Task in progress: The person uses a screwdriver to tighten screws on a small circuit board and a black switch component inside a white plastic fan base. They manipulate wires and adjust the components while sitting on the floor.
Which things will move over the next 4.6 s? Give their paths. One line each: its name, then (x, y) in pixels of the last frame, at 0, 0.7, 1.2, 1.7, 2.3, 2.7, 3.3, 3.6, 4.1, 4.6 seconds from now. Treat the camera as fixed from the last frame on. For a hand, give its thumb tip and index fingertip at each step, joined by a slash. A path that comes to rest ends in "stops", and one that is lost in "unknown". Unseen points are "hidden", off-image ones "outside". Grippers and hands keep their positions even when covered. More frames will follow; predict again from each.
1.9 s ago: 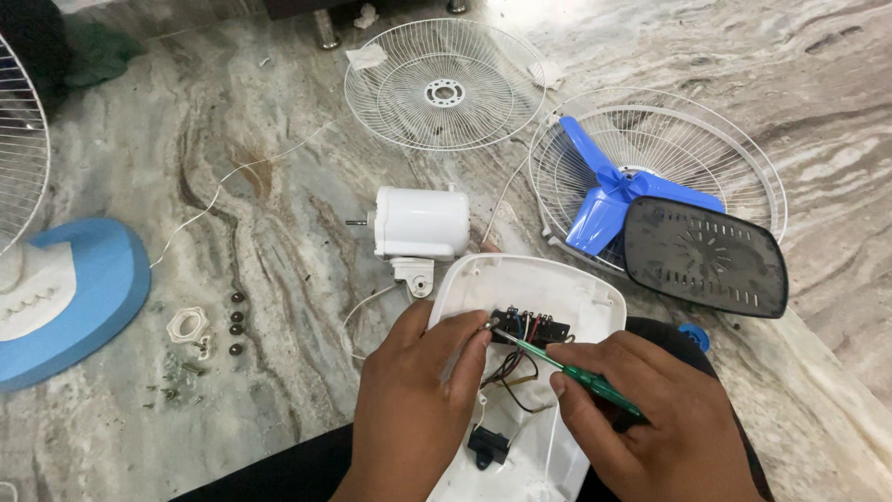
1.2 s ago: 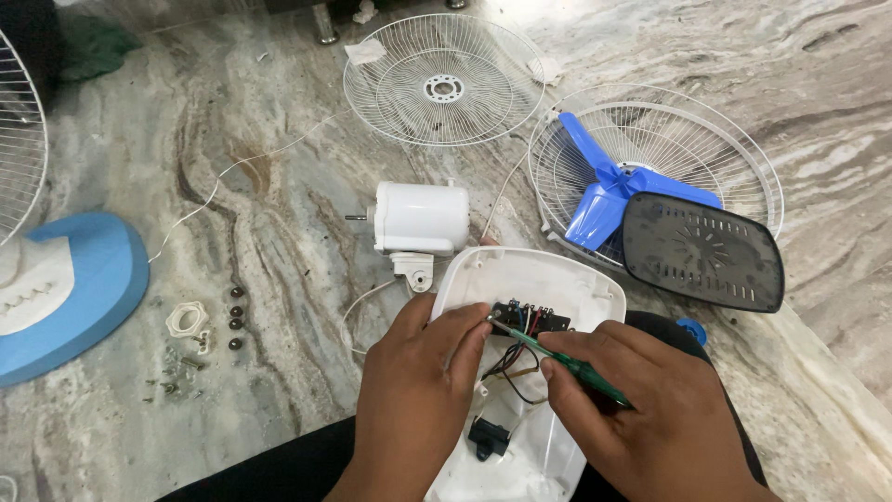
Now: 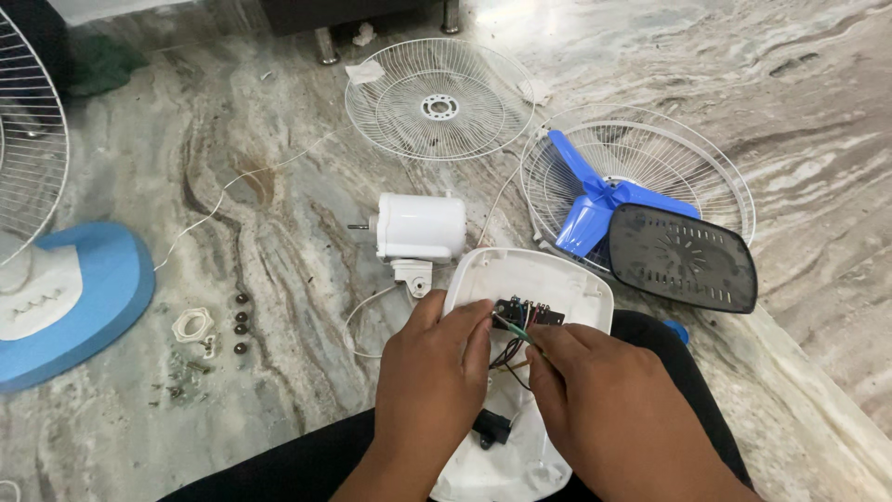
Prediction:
green-handled screwdriver: (527, 337) (518, 331) (512, 328) (524, 336) (541, 346) (497, 236) (426, 211) (393, 189) (388, 188) (376, 197)
white plastic fan base: (516, 374) (514, 381) (515, 387) (512, 390) (502, 379) (435, 329) (424, 302) (425, 302) (425, 313) (426, 312)
black switch block with wires: (528, 317) (520, 314) (508, 315) (501, 322) (500, 308) (423, 272) (418, 263) (416, 259) (418, 266) (407, 264)
left hand: (487, 328)/(487, 305) (485, 323)/(485, 305) (485, 327)/(486, 311) (484, 330)/(483, 313) (474, 321)/(466, 295) (380, 279)/(376, 276) (360, 274)/(367, 265) (363, 272)/(366, 264) (384, 263)/(379, 247) (374, 276)/(369, 268)
right hand: (534, 364)/(536, 334) (522, 347)/(538, 342) (521, 345)/(536, 336) (518, 333)/(525, 329) (530, 371)/(523, 321) (472, 254)/(470, 205) (412, 236)/(417, 218) (384, 213)/(372, 199) (379, 210)/(374, 165) (370, 222)/(365, 186)

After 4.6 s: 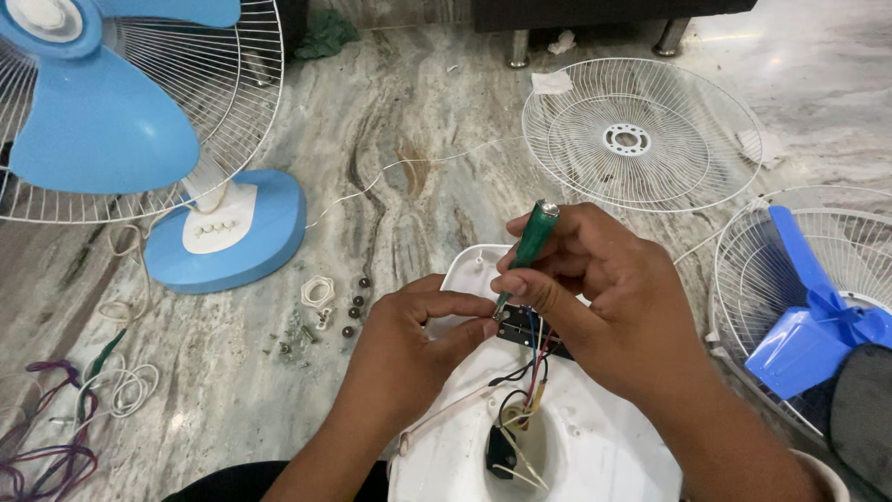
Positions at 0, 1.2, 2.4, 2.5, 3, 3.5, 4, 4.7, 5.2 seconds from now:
green-handled screwdriver: (524, 252) (517, 263) (497, 282) (504, 267) (500, 291) (479, 283) (493, 285) (508, 287) (512, 283)
white plastic fan base: (537, 397) (532, 398) (539, 405) (541, 404) (543, 407) (548, 412) (547, 412) (549, 409) (556, 412)
black switch block with wires: (532, 330) (524, 327) (525, 330) (527, 328) (527, 332) hidden hidden (532, 340) (546, 346)
left hand: (492, 331)/(489, 318) (490, 329)/(491, 317) (497, 331)/(492, 320) (497, 331)/(495, 316) (497, 333)/(498, 315) (498, 336)/(502, 317) (497, 333)/(495, 318) (501, 334)/(502, 316) (512, 345)/(510, 312)
right hand: (508, 280)/(515, 234) (505, 293)/(501, 241) (511, 279)/(462, 222) (489, 285)/(479, 210) (521, 290)/(466, 231) (490, 298)/(470, 253) (491, 308)/(479, 276) (507, 305)/(510, 267) (478, 316)/(481, 264)

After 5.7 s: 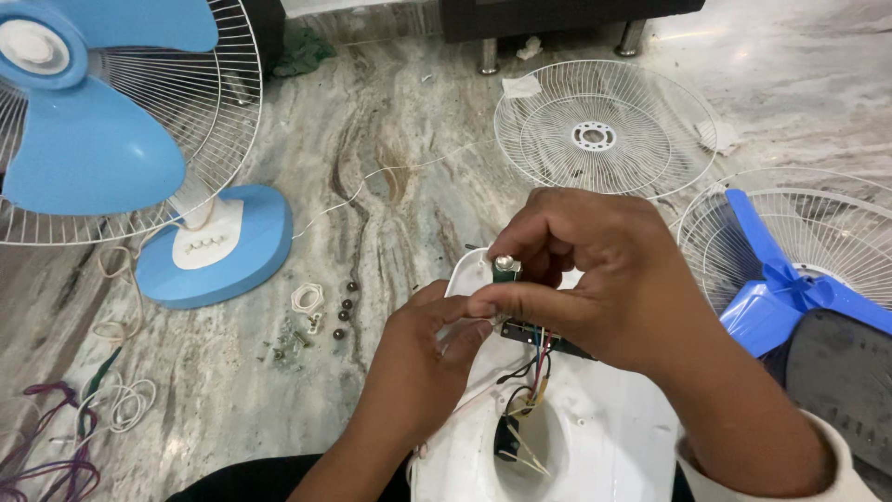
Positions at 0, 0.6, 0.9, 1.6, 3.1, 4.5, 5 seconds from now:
green-handled screwdriver: (505, 273) (489, 279) (492, 291) (507, 256) (521, 262) (481, 285) (482, 267)
black switch block with wires: (541, 339) (520, 337) (522, 338) (528, 342) (541, 340) (510, 329) (510, 324)
left hand: (485, 329)/(486, 315) (488, 334)/(496, 320) (485, 331)/(486, 310) (498, 345)/(503, 314) (482, 333)/(489, 321) (481, 333)/(485, 323) (481, 326)/(488, 320)
right hand: (481, 300)/(506, 265) (475, 301)/(443, 246) (472, 320)/(475, 282) (477, 284)/(503, 279) (502, 301)/(499, 273) (492, 310)/(485, 300) (478, 302)/(487, 280)

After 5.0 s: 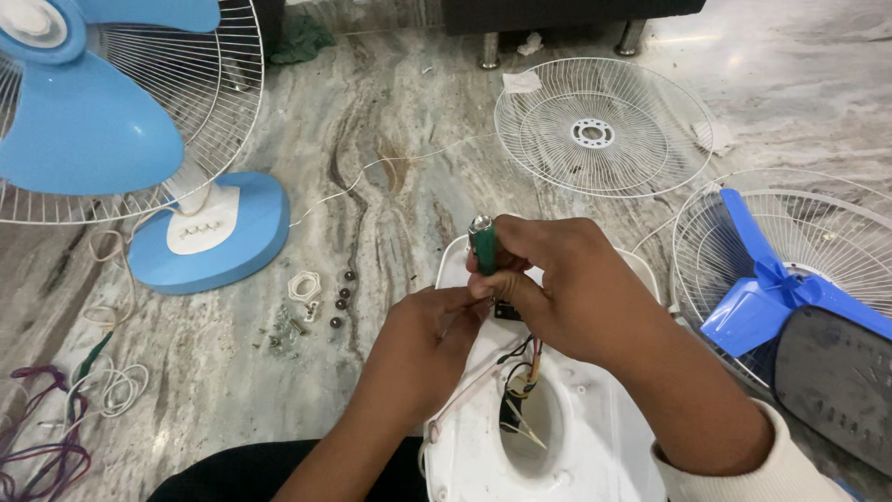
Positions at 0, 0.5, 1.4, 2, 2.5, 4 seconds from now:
green-handled screwdriver: (484, 251) (485, 256) (496, 234) (502, 243) (499, 257) (494, 268)
right hand: (480, 286)/(489, 265) (473, 290)/(503, 270) (474, 277)/(481, 174) (497, 259)/(471, 176) (495, 270)/(476, 239) (495, 244)/(444, 227)

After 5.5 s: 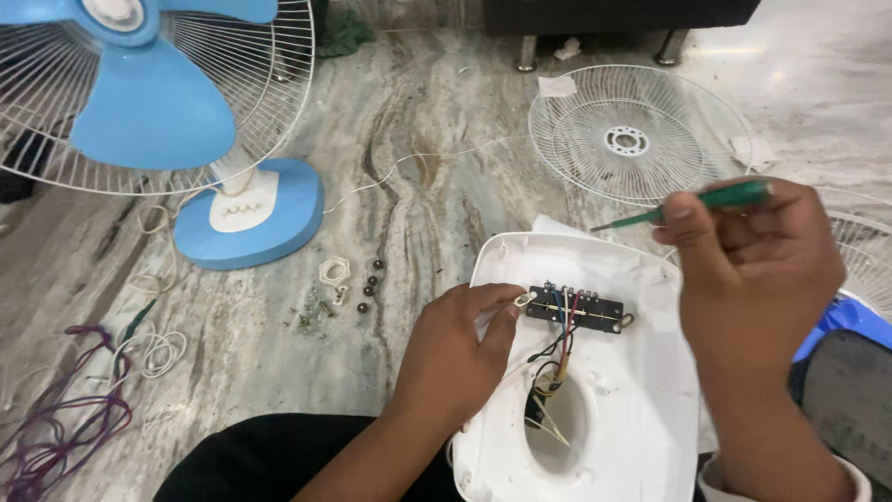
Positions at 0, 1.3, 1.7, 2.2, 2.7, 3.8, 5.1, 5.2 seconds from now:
green-handled screwdriver: (690, 205) (668, 384) (631, 301) (625, 330) (619, 361) (605, 360) (572, 445) (576, 446)
white plastic fan base: (578, 374) (522, 456) (535, 378) (513, 353) (519, 442) (501, 441) (533, 440) (533, 440)
black switch block with wires: (574, 310) (475, 397) (492, 340) (465, 324) (471, 388) (465, 436) (486, 407) (486, 407)
left hand: (512, 311)/(514, 293) outside/(482, 463) outside outside (330, 340)/(317, 362) (362, 328)/(360, 317) (494, 474)/(487, 439) (493, 467)/(489, 435)
right hand: (681, 189)/(719, 194) (643, 372)/(630, 348) (598, 309)/(599, 320) (626, 267)/(609, 293) (576, 392)/(581, 371) (584, 425)/(582, 393) (505, 489)/(508, 453) (507, 490)/(509, 455)

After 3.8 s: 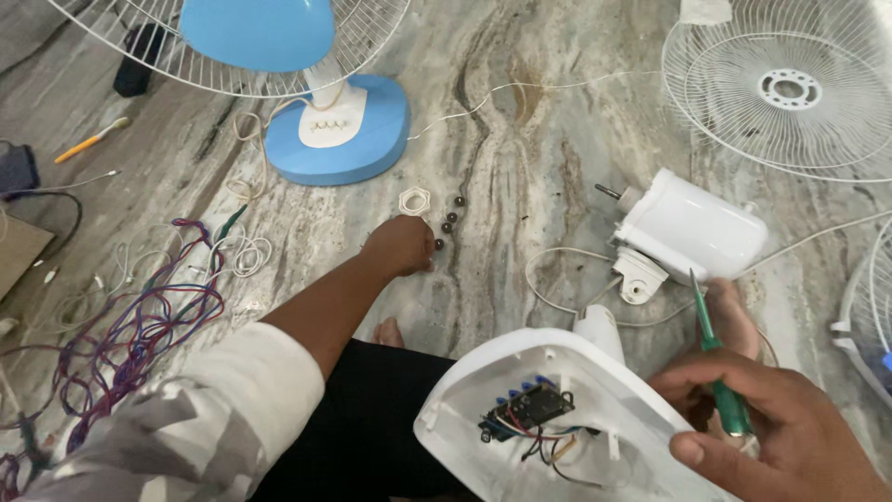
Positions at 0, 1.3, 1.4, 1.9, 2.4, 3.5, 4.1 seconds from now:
green-handled screwdriver: (716, 363) (679, 494) (683, 496) (732, 474) (696, 455) (681, 423) (687, 404)
white plastic fan base: (564, 425) (625, 477) (625, 477) (621, 462) (622, 454) stops
black switch block with wires: (524, 410) (564, 414) (564, 414) (553, 416) (551, 403) (558, 405) (558, 407)
small metal screw: hidden (571, 471) (573, 468) (597, 448) (594, 412) (588, 393) (588, 395)
left hand: (426, 272)/(425, 260) (563, 496)/(558, 448) (563, 487)/(561, 443) (568, 432)/(554, 395) (574, 414)/(557, 371) (575, 425)/(559, 377) (577, 426)/(558, 379)
right hand: (674, 434)/(674, 393) outside/(588, 486) outside/(589, 487) (607, 454)/(631, 447) (592, 439)/(612, 428) (593, 415)/(606, 395) (591, 412)/(610, 401)

